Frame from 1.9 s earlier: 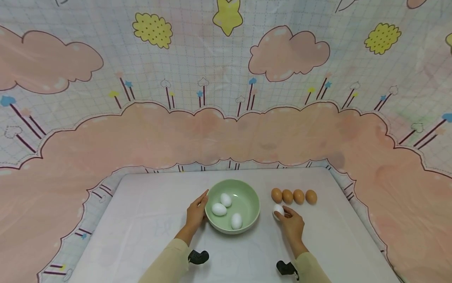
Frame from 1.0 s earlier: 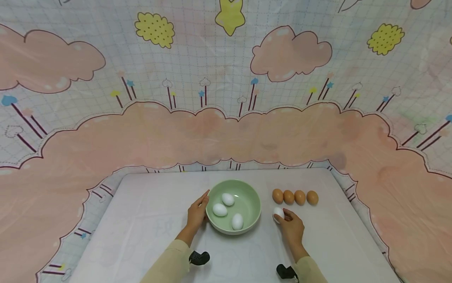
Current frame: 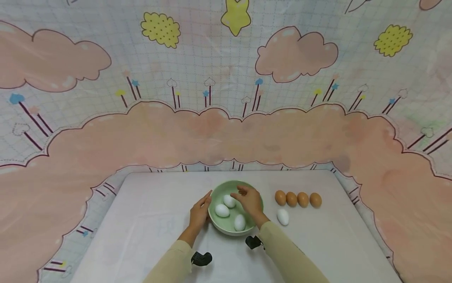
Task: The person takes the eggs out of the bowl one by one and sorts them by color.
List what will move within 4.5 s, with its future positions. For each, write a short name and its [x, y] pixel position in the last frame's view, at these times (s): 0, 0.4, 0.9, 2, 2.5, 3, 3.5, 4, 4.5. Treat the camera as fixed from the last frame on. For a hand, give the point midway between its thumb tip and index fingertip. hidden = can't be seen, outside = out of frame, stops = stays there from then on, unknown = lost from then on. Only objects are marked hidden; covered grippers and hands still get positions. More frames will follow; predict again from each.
white egg: [229, 201] [229, 201] [229, 200] [235, 200] [245, 201] [264, 203] [287, 207] [295, 212] [297, 216]
right hand: [230, 190] [225, 196] [225, 199] [231, 199] [242, 200] [261, 201] [284, 206] [292, 211] [294, 215]

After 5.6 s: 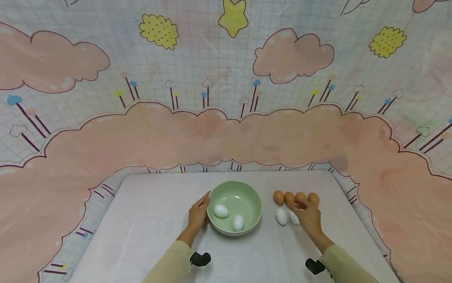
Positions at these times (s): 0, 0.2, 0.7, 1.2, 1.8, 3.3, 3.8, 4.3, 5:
white egg: [239, 223] [239, 223] [239, 223] [238, 223] [238, 222] [242, 212] [254, 211] [277, 206] [307, 210]
right hand: [286, 202] [267, 198] [235, 209] [230, 219] [231, 222] [238, 211] [250, 208] [273, 204] [303, 209]

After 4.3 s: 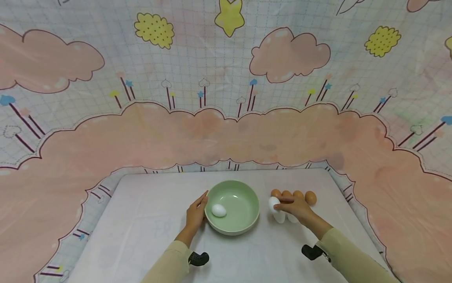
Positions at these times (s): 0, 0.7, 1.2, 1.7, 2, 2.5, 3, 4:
white egg: [274, 205] [304, 209] [308, 215] [306, 216] stops
right hand: [270, 203] [300, 207] [305, 213] [303, 215] [305, 208] [252, 184] [218, 201] [213, 210]

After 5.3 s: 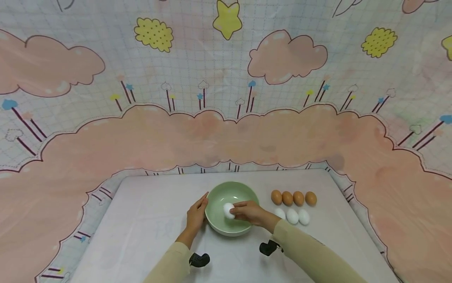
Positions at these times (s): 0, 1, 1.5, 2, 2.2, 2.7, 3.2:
white egg: [230, 211] [252, 207] [267, 205] [285, 200] [294, 201] [307, 203] hidden
right hand: [226, 209] [249, 205] [263, 203] [281, 199] [289, 200] [305, 203] unknown

